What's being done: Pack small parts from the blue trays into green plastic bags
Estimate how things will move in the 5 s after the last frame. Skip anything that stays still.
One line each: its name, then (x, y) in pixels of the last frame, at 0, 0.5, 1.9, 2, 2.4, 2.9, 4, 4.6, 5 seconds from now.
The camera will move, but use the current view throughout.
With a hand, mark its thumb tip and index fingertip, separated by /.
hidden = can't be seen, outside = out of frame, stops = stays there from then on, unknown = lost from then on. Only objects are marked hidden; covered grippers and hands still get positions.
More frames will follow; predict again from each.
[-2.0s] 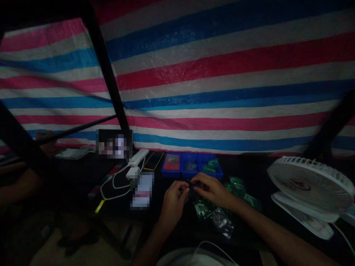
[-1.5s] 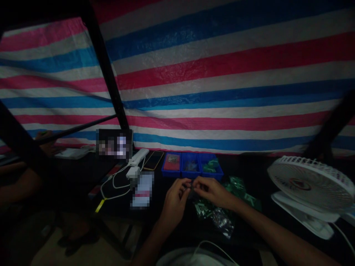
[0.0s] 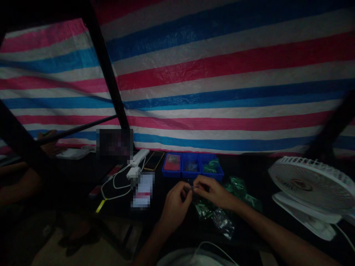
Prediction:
left hand: (190, 192)/(193, 192) (190, 189)/(192, 194) (191, 190)/(193, 192) (191, 189)/(193, 191) (190, 189)/(192, 190) (189, 188)/(191, 190) (187, 187)/(192, 189) (186, 186)/(191, 185) (188, 187)/(191, 185)
right hand: (194, 189)/(196, 191) (194, 189)/(195, 191) (195, 188)/(195, 189) (195, 188)/(195, 190) (194, 188)/(197, 191) (194, 188)/(196, 190) (196, 183)/(193, 183) (195, 184)/(195, 184) (195, 185)/(194, 181)

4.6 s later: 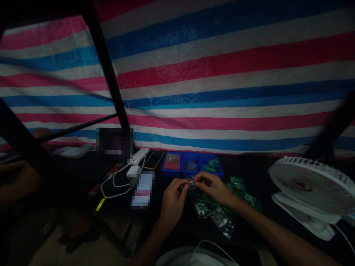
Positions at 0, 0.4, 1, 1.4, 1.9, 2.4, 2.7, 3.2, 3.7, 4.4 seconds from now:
left hand: (187, 186)/(191, 185) (188, 187)/(191, 184) (187, 187)/(187, 180) (187, 186)/(190, 187) (188, 186)/(192, 187) (186, 186)/(191, 185) (186, 186)/(190, 184) (187, 185)/(190, 182) (186, 186)/(192, 182) (190, 192)/(193, 186)
right hand: (195, 184)/(195, 184) (195, 184)/(194, 181) (195, 184)/(194, 181) (196, 183)/(194, 183) (196, 182)/(195, 184) (196, 182)/(195, 182) (196, 181)/(195, 181) (197, 180)/(196, 180) (197, 180)/(196, 181) (197, 179)/(194, 167)

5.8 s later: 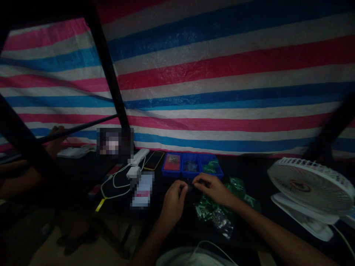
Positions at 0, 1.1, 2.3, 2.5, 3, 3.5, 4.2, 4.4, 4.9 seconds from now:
left hand: (185, 187)/(188, 190) (190, 191)/(192, 194) (191, 190)/(193, 192) (191, 191)/(193, 193) (190, 189)/(192, 193) (190, 188)/(191, 191) (188, 187)/(190, 191) (187, 186)/(190, 189) (192, 192)/(193, 191)

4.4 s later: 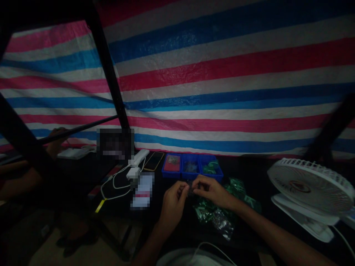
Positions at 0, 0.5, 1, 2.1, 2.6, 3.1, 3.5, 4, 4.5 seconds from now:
small translucent plastic bag: (191, 190) (193, 191) (193, 190) (195, 190) (193, 188) (192, 182) (192, 183) stops
left hand: (187, 187)/(190, 190) (193, 193)/(193, 192) (191, 191)/(193, 193) (189, 188)/(191, 190) (187, 187)/(191, 187) (188, 189)/(192, 188) (188, 189)/(186, 180) (189, 188)/(191, 190) (190, 190)/(192, 190)
right hand: (193, 191)/(194, 190) (194, 192)/(195, 191) (194, 191)/(197, 192) (198, 181)/(192, 184) (196, 185)/(192, 184) (196, 184)/(196, 185) (195, 187)/(196, 179) (195, 188)/(196, 187) (196, 184)/(197, 186)

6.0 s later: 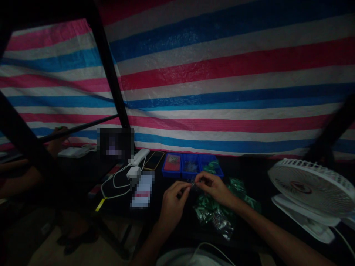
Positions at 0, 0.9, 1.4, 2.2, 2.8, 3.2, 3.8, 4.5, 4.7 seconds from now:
left hand: (188, 188)/(193, 187) (189, 189)/(193, 188) (193, 197)/(196, 185) (187, 188)/(192, 189) (191, 195)/(194, 193) (189, 195)/(192, 194) (189, 189)/(192, 192) stops
right hand: (196, 183)/(196, 184) (197, 184)/(190, 172) (199, 182)/(194, 170) (197, 185)/(194, 184) (195, 188)/(196, 189) (193, 191)/(195, 192) stops

